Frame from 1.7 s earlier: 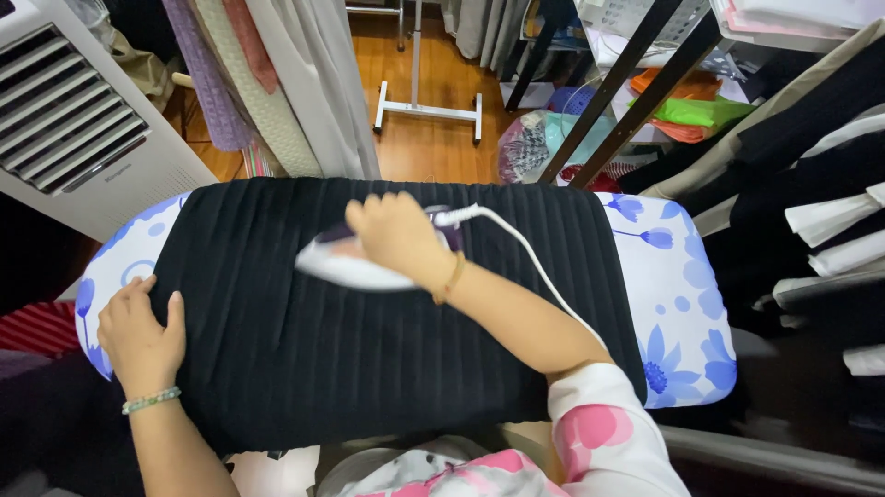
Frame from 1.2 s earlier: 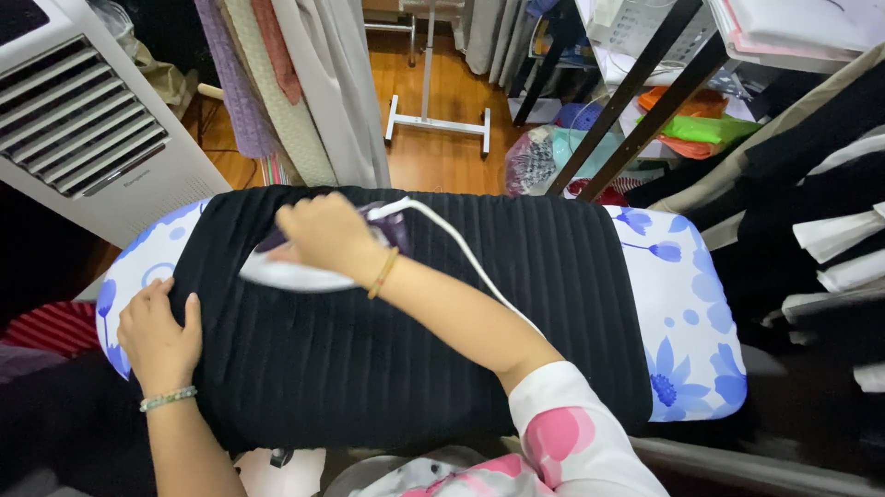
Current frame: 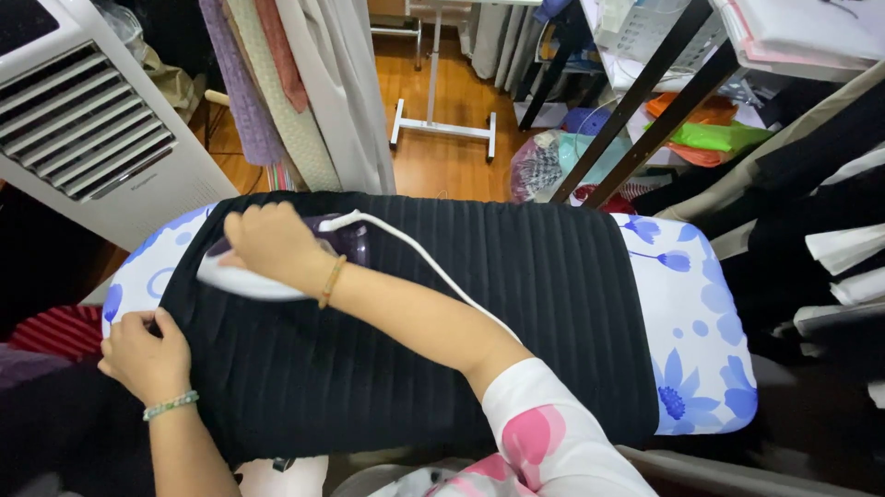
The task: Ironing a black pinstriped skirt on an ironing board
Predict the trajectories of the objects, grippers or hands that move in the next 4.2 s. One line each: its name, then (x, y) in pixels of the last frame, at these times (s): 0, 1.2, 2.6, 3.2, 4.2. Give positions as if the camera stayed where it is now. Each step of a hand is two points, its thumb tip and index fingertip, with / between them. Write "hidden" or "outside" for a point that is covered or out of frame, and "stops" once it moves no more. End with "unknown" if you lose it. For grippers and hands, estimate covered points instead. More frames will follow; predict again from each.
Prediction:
white and purple steam iron: (281, 262) (269, 292) (264, 318) (355, 229) (288, 344)
left hand: (156, 315)/(158, 323) (142, 316)/(147, 325) (113, 331)/(126, 328) (150, 318)/(152, 324) (127, 327)/(145, 320)
right hand: (216, 266)/(247, 232) (204, 308)/(230, 269) (196, 337)/(218, 308) (300, 203)/(328, 191) (251, 333)/(256, 333)

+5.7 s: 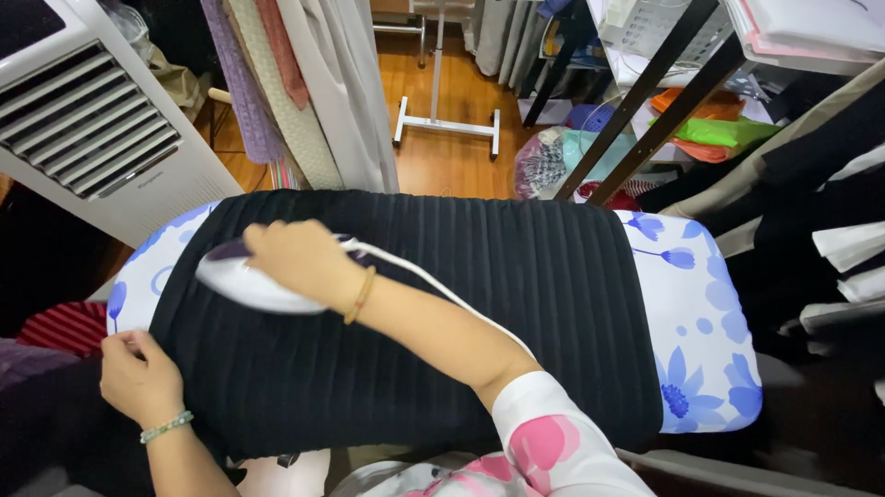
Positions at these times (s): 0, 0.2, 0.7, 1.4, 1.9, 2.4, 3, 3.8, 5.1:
white and purple steam iron: (274, 276) (248, 317) (277, 258) (269, 279) (235, 326) (301, 231) (296, 341) (429, 227) (494, 286)
black pinstriped skirt: (408, 326) (408, 318) (402, 316) (402, 320) (398, 317) (397, 319) (395, 314) (392, 322) (395, 326)
left hand: (133, 334)/(138, 340) (115, 351)/(121, 343) (112, 345)/(116, 349) (111, 346)/(118, 350) (103, 353)/(120, 349) (98, 355)/(117, 350) (103, 355)/(121, 350) (104, 355)/(120, 349) (278, 313)/(261, 282)
right hand: (244, 264)/(265, 244) (214, 315)/(233, 290) (250, 239)/(273, 223) (239, 267)/(261, 246) (200, 324)/(221, 290) (272, 212)/(296, 193) (275, 341)/(306, 312) (417, 210)/(448, 194) (494, 276)/(519, 256)

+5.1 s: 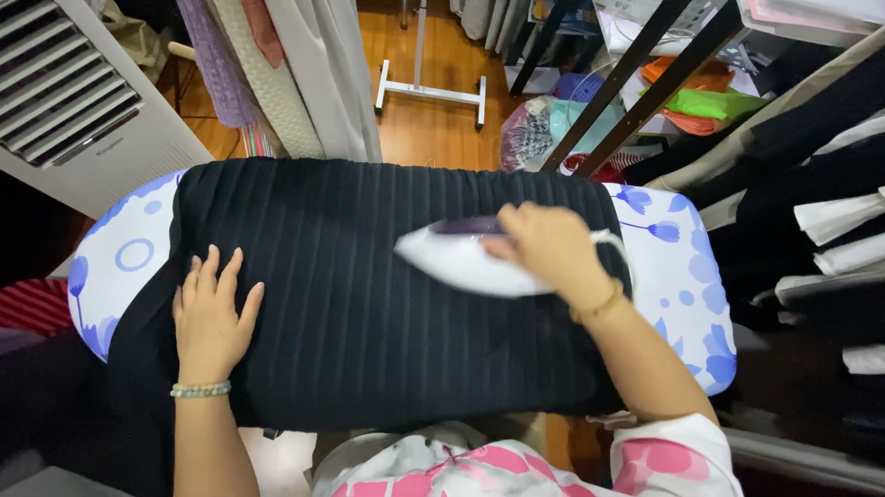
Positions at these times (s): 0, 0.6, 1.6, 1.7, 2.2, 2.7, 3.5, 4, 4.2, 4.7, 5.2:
white and purple steam iron: (484, 257) (534, 254) (553, 284) (563, 263) (593, 240) (628, 319) (686, 359) (720, 317) stops
left hand: (259, 286)/(239, 254) (257, 285)/(237, 255) (258, 288)/(237, 254) (258, 287)/(238, 255) (257, 287)/(237, 254) (256, 289)/(236, 255) (254, 291)/(234, 257) (255, 290)/(235, 257) (230, 283)/(202, 251) (210, 241)/(164, 204) (245, 223)/(253, 207)
right hand: (484, 247)/(510, 226) (540, 243)/(569, 231) (555, 270)/(604, 272) (562, 243)/(610, 249) (594, 212)/(634, 230) (636, 302)/(678, 332) (695, 335)/(740, 366) (738, 281)/(777, 316) (736, 281)/(780, 312) (576, 257)/(622, 237) (571, 197)/(578, 204)

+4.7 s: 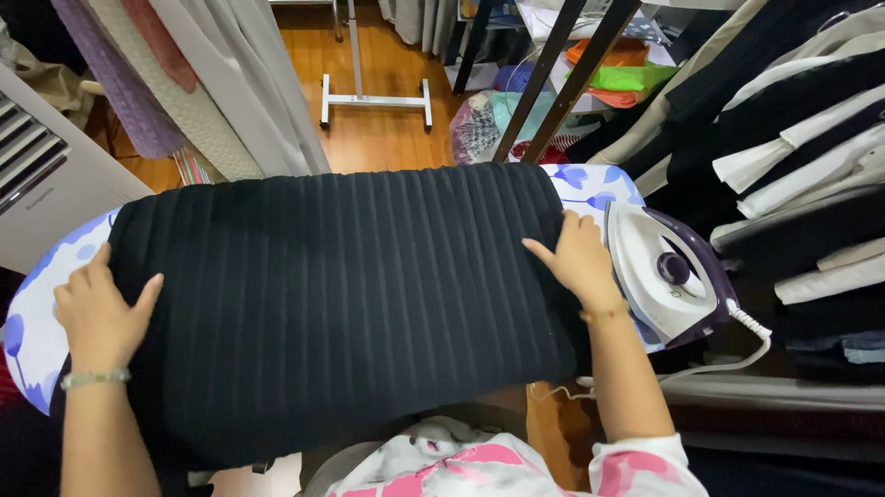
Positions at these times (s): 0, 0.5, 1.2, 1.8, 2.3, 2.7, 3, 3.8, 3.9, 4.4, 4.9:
white and purple steam iron: (669, 273) (669, 273) (669, 273) (669, 273) (669, 273) (669, 273) (669, 273) (655, 263) (657, 264) (631, 250) (552, 213)
black pinstriped skirt: (346, 309) (357, 304) (346, 275) (344, 269) (341, 271) stops
left hand: (156, 280)/(100, 248) (191, 255)/(198, 238) (153, 185)/(154, 178) (156, 208)/(126, 197) (121, 306)/(106, 318) (90, 325)/(92, 342) (68, 335)/(63, 348) (75, 354)/(48, 352) (69, 358)/(52, 351) (67, 363)/(58, 351) (67, 362)/(62, 352)
right hand: (526, 239)/(567, 214) (516, 183)/(523, 189) (528, 131)/(531, 140) (516, 154)/(529, 151) (539, 238)/(566, 225) (564, 269)/(578, 261) (591, 266)/(600, 264) (663, 250)/(692, 246) (657, 242)/(700, 240) (630, 225)/(669, 232) (560, 190)/(581, 188)

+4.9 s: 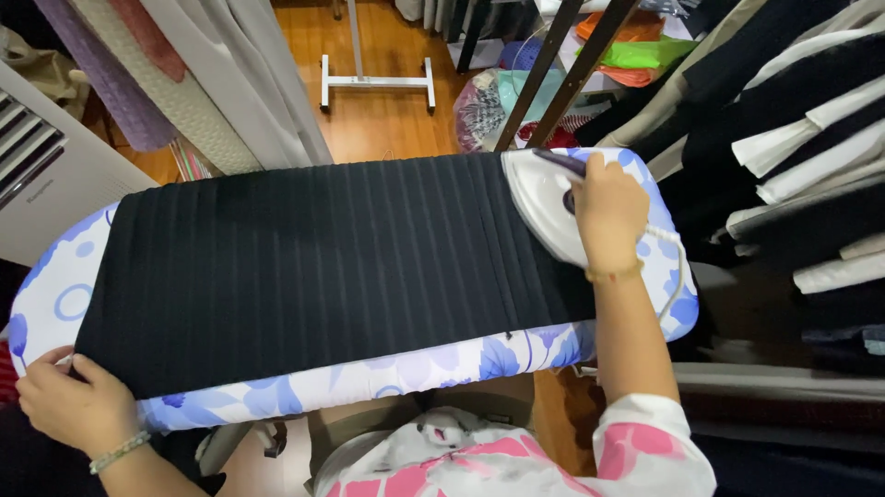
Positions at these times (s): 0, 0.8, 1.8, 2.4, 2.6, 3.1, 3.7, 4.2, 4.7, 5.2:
white and purple steam iron: (564, 204) (576, 244) (560, 239) (536, 189) (536, 196) (539, 242) (530, 294) (520, 282) (499, 179) (501, 184)
right hand: (573, 182)/(596, 179) (576, 209)/(607, 232) (556, 200)/(590, 223) (527, 154)/(563, 164) (528, 163)/(563, 172) (534, 213)/(572, 223) (528, 289)/(567, 280) (509, 270)/(556, 260) (480, 151)/(530, 149) (493, 139)/(531, 165)

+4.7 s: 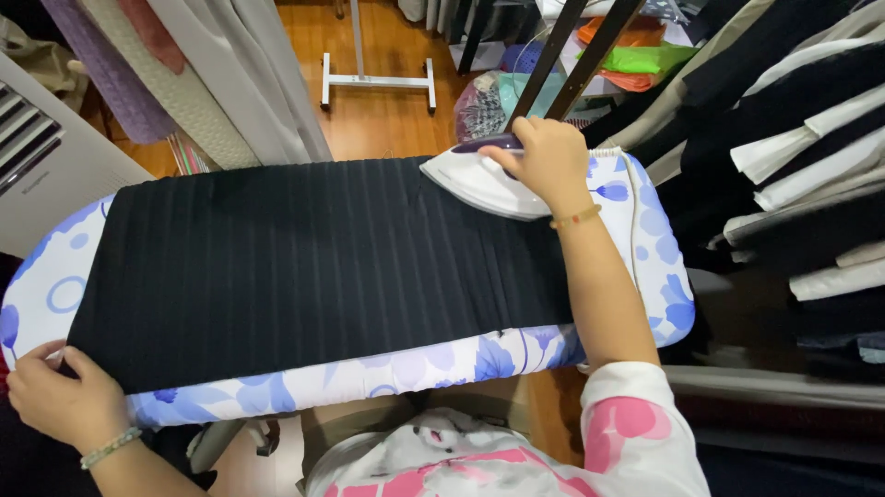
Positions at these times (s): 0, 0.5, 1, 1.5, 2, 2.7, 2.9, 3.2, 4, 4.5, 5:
white and purple steam iron: (498, 179) (500, 184) (516, 258) (524, 289) (522, 253) (511, 183) (513, 196) (516, 246) (516, 279) (463, 180) (430, 199)
right hand: (480, 150)/(529, 150) (493, 139)/(530, 166) (541, 221)/(560, 247) (555, 250)/(564, 274) (551, 207)/(566, 233) (531, 127)/(545, 155) (535, 152)/(549, 176) (545, 206)/(559, 232) (506, 268)/(560, 264) (439, 157)/(491, 151) (409, 164)/(455, 170)

